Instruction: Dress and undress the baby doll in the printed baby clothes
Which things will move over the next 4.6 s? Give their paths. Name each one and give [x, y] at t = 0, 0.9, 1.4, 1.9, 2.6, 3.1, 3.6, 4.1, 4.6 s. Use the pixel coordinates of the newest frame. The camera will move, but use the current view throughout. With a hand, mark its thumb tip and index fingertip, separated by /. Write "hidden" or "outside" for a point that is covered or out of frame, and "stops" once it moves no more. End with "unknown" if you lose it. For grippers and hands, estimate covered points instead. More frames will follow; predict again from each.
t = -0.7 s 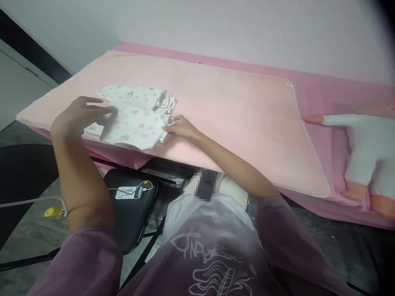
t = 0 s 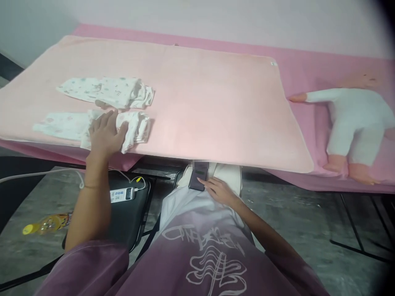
white baby shirt with pink print: [118, 132] [111, 130] [105, 130] stops
white baby shirt with green print: [120, 92] [120, 92] [116, 91] [143, 64] [239, 104] [223, 121] [240, 118] [232, 118] [226, 99]
left hand: [127, 123]/[118, 110] [114, 107]/[108, 111] [124, 100]/[114, 97] [134, 45]/[134, 30] [230, 80]/[211, 58] [215, 105]/[214, 101] [215, 107]/[209, 109] [207, 92]/[200, 95] [188, 76]/[181, 75]
right hand: [206, 187]/[198, 181] [211, 180]/[209, 172] [214, 181]/[211, 175] [200, 135]/[201, 106] [264, 46]/[250, 62] [225, 113]/[234, 112] [264, 117]/[269, 116] [237, 115]/[242, 111] [278, 85]/[276, 90]

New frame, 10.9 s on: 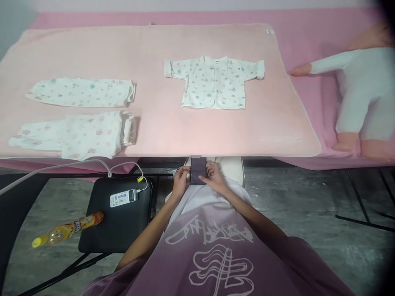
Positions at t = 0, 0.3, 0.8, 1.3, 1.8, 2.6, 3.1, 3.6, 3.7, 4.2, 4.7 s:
white baby shirt with green print: [214, 83] [214, 83] [214, 83] [214, 83] [214, 83] [214, 83] [215, 83] [214, 85] [213, 86] [218, 91] [215, 87]
left hand: [188, 168]/[190, 171] [191, 170]/[191, 170] [190, 168]/[190, 171] [187, 169]/[188, 172] [185, 173]/[184, 172] [209, 182]/[219, 176] [219, 67]/[213, 64] [220, 71]/[214, 70] [218, 73]/[212, 72] [244, 59]/[245, 58] [220, 68]/[210, 64]
right hand: [200, 176]/[207, 164] [205, 172]/[207, 164] [205, 169]/[207, 164] [204, 177]/[207, 165] [205, 180]/[207, 164] [234, 179]/[228, 184] [213, 100]/[222, 100] [211, 105]/[222, 101] [212, 103]/[221, 102] [262, 96]/[267, 92] [224, 91]/[227, 97]

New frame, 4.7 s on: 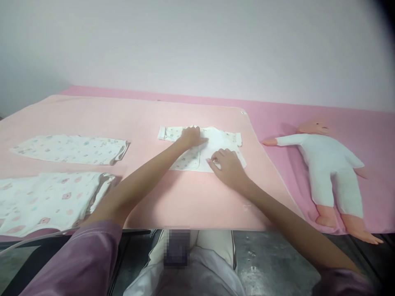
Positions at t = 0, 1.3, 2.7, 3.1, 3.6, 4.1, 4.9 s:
white baby shirt with green print: [204, 149] [206, 148] [199, 151] [199, 151] [199, 151] [199, 151] [191, 157]
baby doll: [327, 155] [327, 155] [327, 155] [309, 152] [257, 132] [212, 143] [205, 146]
left hand: [208, 137]/[200, 132] [167, 141]/[160, 140] [240, 145]/[245, 139] [278, 143]/[276, 143] [208, 123]/[207, 120] [172, 135]/[170, 127] [183, 139]/[176, 137]
right hand: [209, 160]/[212, 164] [179, 148]/[173, 145] unknown

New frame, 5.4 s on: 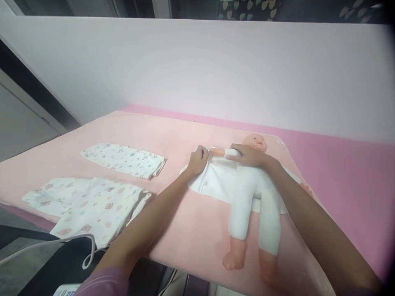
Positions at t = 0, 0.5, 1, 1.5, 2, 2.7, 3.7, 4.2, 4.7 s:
white baby shirt with green print: [220, 178] [221, 180] [215, 176] [211, 177] [201, 164] [260, 181] [209, 167] [208, 166] [211, 167]
baby doll: [256, 177] [254, 178] [248, 170] [240, 169] [237, 173] [237, 172] [239, 171] [241, 168] [244, 174]
left hand: [206, 150]/[205, 154] [216, 156]/[213, 151] [217, 146]/[219, 153] [232, 144]/[230, 138] [277, 161]/[267, 157] [266, 163]/[264, 160] [200, 163]/[203, 153] [201, 156]/[207, 150] unknown
right hand: [227, 158]/[230, 157] [244, 149]/[239, 147] [265, 163]/[261, 153] [264, 170]/[262, 170] [260, 174]/[263, 174] [278, 161]/[280, 168] unknown

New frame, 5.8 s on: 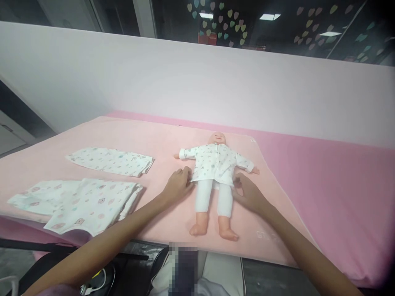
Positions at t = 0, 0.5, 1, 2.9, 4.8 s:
white baby shirt with green print: [215, 163] [215, 166] [214, 166] [216, 165] [196, 172]
left hand: [190, 182]/[189, 179] [181, 179]/[185, 174] [189, 157]/[189, 150] [191, 167]/[188, 168] [204, 152]/[199, 142]
right hand: [232, 188]/[234, 184] [250, 190]/[244, 185] [251, 165]/[245, 162] [248, 174]/[252, 172] [235, 162]/[237, 150]

